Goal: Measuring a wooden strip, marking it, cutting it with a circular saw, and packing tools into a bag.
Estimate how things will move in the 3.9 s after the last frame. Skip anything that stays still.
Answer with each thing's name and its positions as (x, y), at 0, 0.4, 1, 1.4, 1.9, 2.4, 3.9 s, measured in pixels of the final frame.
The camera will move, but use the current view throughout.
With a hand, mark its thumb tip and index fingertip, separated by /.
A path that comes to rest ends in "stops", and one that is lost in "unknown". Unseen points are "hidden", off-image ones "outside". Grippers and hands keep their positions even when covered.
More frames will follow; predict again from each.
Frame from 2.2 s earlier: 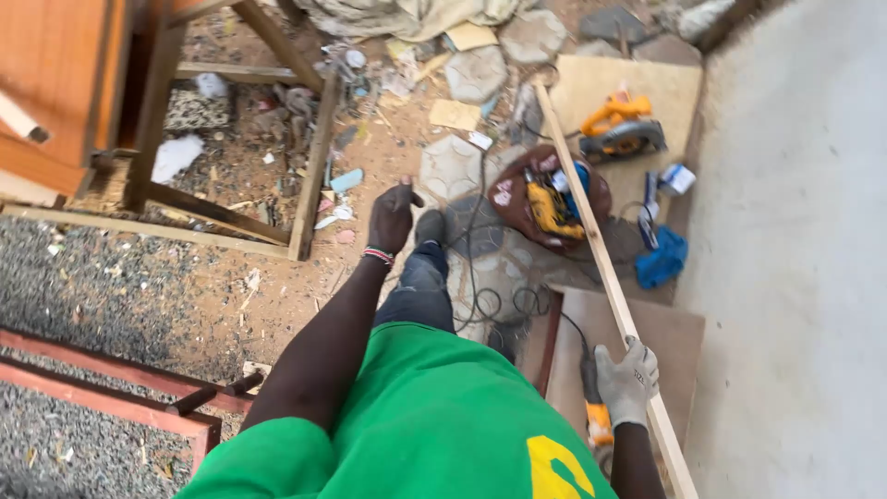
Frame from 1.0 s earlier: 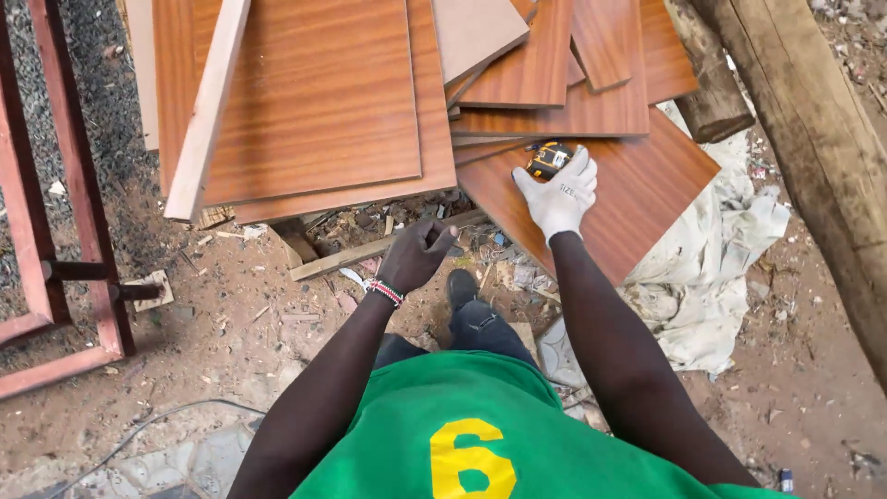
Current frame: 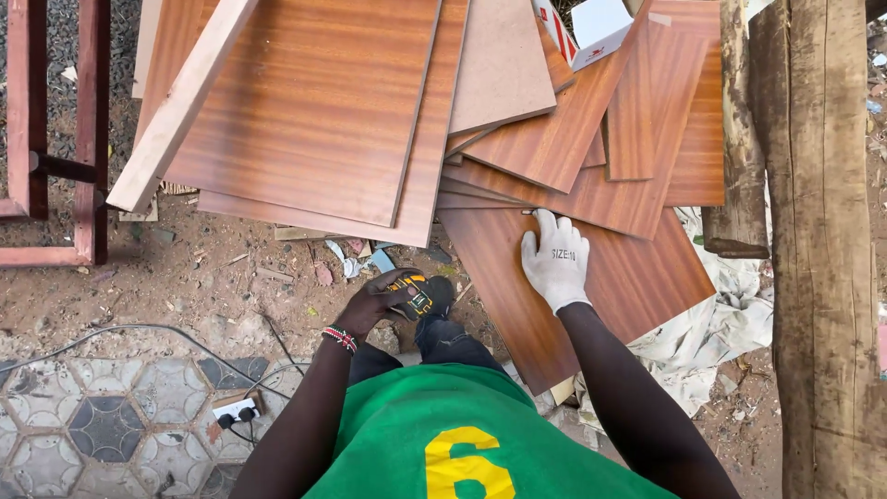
yellow and black tape measure: (410, 295) (375, 305) (190, 438) outside outside outside outside
blue pencil: (528, 212) (530, 219) (349, 335) hidden hidden hidden outside
left hand: (417, 288)/(418, 273) (383, 297)/(379, 287) (240, 358)/(258, 349) outside outside outside outside
right hand: (528, 237)/(535, 216) (533, 239)/(541, 219) (345, 342)/(341, 330) outside outside outside outside

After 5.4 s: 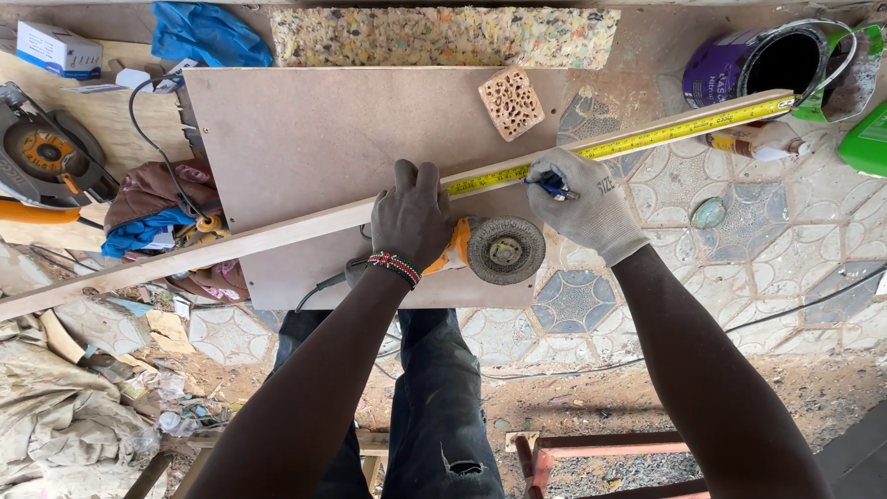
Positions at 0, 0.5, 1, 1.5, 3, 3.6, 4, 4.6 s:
blue pencil: (553, 187) (555, 187) (559, 188) (566, 187) (576, 179) (579, 178) (573, 180) (560, 182)
right hand: (524, 188)/(529, 175) (521, 184)/(528, 171) (526, 180)/(531, 166) (550, 183)/(553, 165) (538, 179)/(554, 149) (545, 178)/(551, 161) (541, 181)/(544, 166) (526, 173)/(531, 158)

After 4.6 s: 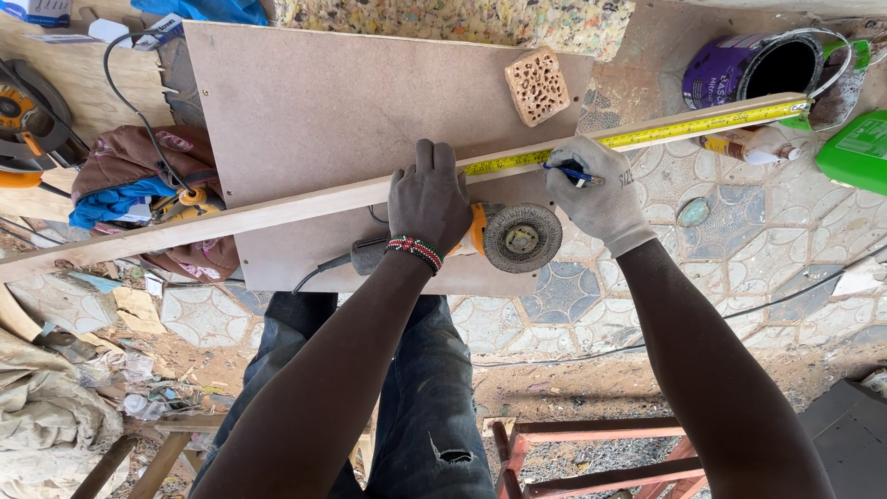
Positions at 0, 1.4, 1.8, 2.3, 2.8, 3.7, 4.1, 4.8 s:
yellow and black tape measure: (449, 182) (452, 182) (453, 182) (384, 204) (199, 260) (246, 236) (252, 233) (262, 231)
blue pencil: (574, 173) (578, 174) (578, 174) (585, 166) (595, 160) (617, 146) (466, 156) (351, 191)
left hand: (459, 178)/(450, 165) (463, 183)/(453, 166) (464, 183)/(454, 167) (407, 197)/(398, 195) (231, 230)/(223, 238) (254, 191)/(255, 188) (265, 192)/(260, 197) (263, 188)/(266, 189)
right hand: (540, 162)/(547, 147) (551, 174)/(550, 164) (556, 175)/(550, 166) (561, 167)/(559, 159) (573, 169)/(572, 163) (613, 143)/(616, 137) (446, 160)/(437, 152) (331, 193)/(328, 184)

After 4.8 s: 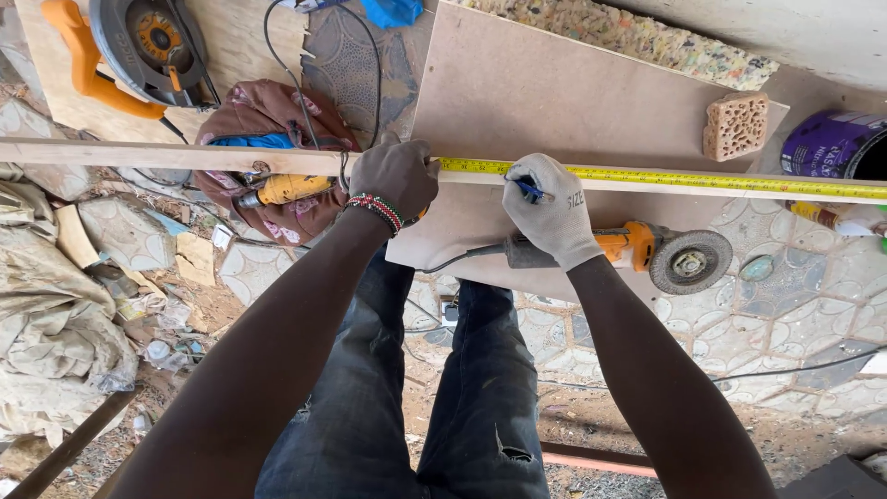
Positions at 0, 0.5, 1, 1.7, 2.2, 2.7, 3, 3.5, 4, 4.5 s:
long pale wooden strip: (450, 175) (450, 175) (450, 175) (450, 175) (450, 175) (450, 175) (450, 175) (450, 175) (467, 222) outside
yellow and black tape measure: (419, 208) (423, 207) (424, 206) (436, 185) (484, 138) (505, 109) (484, 99) stops
blue pencil: (528, 187) (526, 187) (529, 189) (560, 240) (601, 264) (562, 293) (503, 239) (495, 195) stops
left hand: (433, 168)/(428, 168) (438, 167)/(433, 164) (439, 169)/(434, 167) (462, 211)/(463, 170) (511, 146)/(511, 109) (516, 120)/(536, 79) (488, 124)/(488, 103) (473, 181)/(481, 132) (539, 214)/(478, 187) outside/(242, 460)
right hand: (506, 185)/(510, 176) (504, 183)/(509, 173) (504, 188)/(507, 179) (536, 229)/(540, 222) (571, 247)/(575, 234) (542, 291)/(536, 281) (483, 243)/(460, 253) (454, 209)/(469, 216) (366, 396)/(359, 393) outside

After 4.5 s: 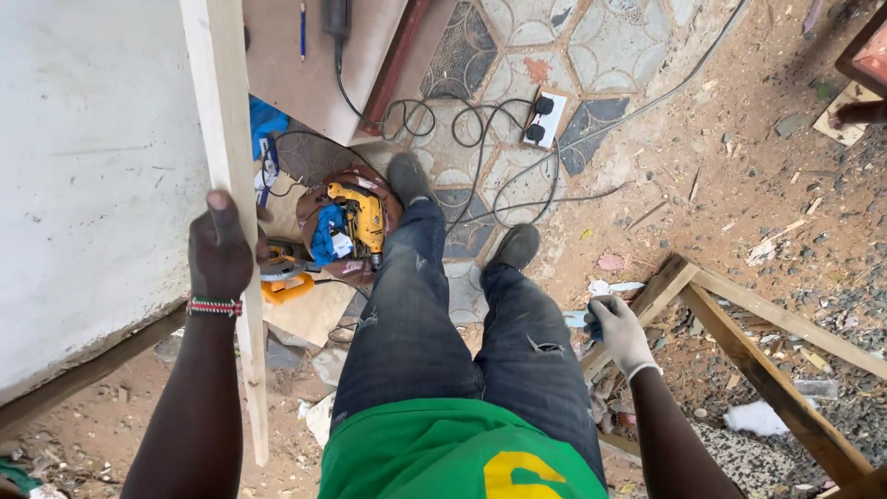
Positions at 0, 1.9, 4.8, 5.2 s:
long pale wooden strip: (233, 194) hidden outside outside
orange circular saw: (284, 273) (261, 310) (572, 209) (555, 64)
right hand: (592, 302)/(587, 306) (253, 333)/(260, 323) (544, 241)/(564, 225) (533, 126)/(538, 107)

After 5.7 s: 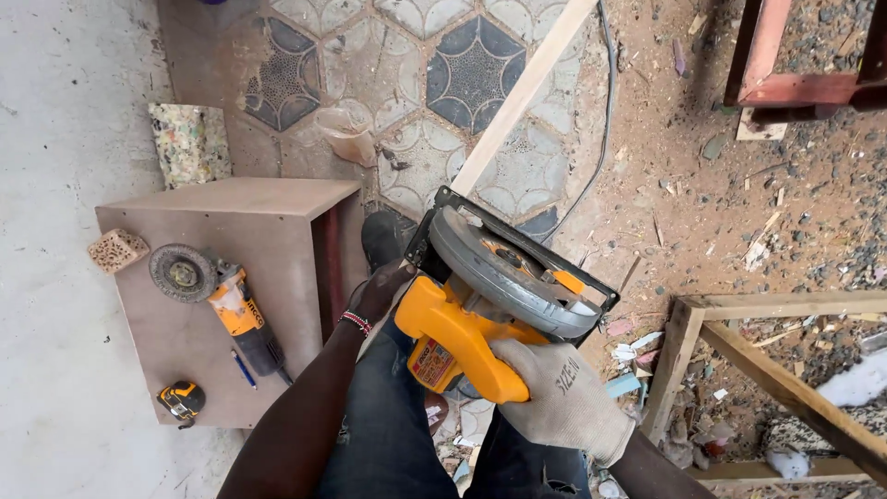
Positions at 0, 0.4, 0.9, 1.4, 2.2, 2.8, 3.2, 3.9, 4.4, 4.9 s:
long pale wooden strip: (516, 104) (491, 131) (489, 139) (485, 146) (485, 147) (489, 145) (492, 145) (492, 147) (495, 147) (499, 145)
orange circular saw: (492, 298) (492, 296) (488, 295) (484, 293) (477, 288) (475, 284) (473, 279) (466, 275) stops
left hand: (414, 265)/(417, 278) (416, 266)/(421, 275) (401, 311)/(410, 282) (385, 295)/(400, 272) (379, 288)/(389, 281) (388, 291)/(400, 290) (395, 306)/(406, 308) (391, 310)/(402, 321) (391, 304)/(402, 321) (392, 296)/(400, 321)
right hand: (496, 390)/(481, 363) (468, 396)/(466, 364) (460, 389)/(467, 367) (456, 389)/(469, 373) (442, 382)/(454, 356) (443, 372)/(455, 356) (441, 365)/(451, 348) (432, 363)/(444, 349) stops

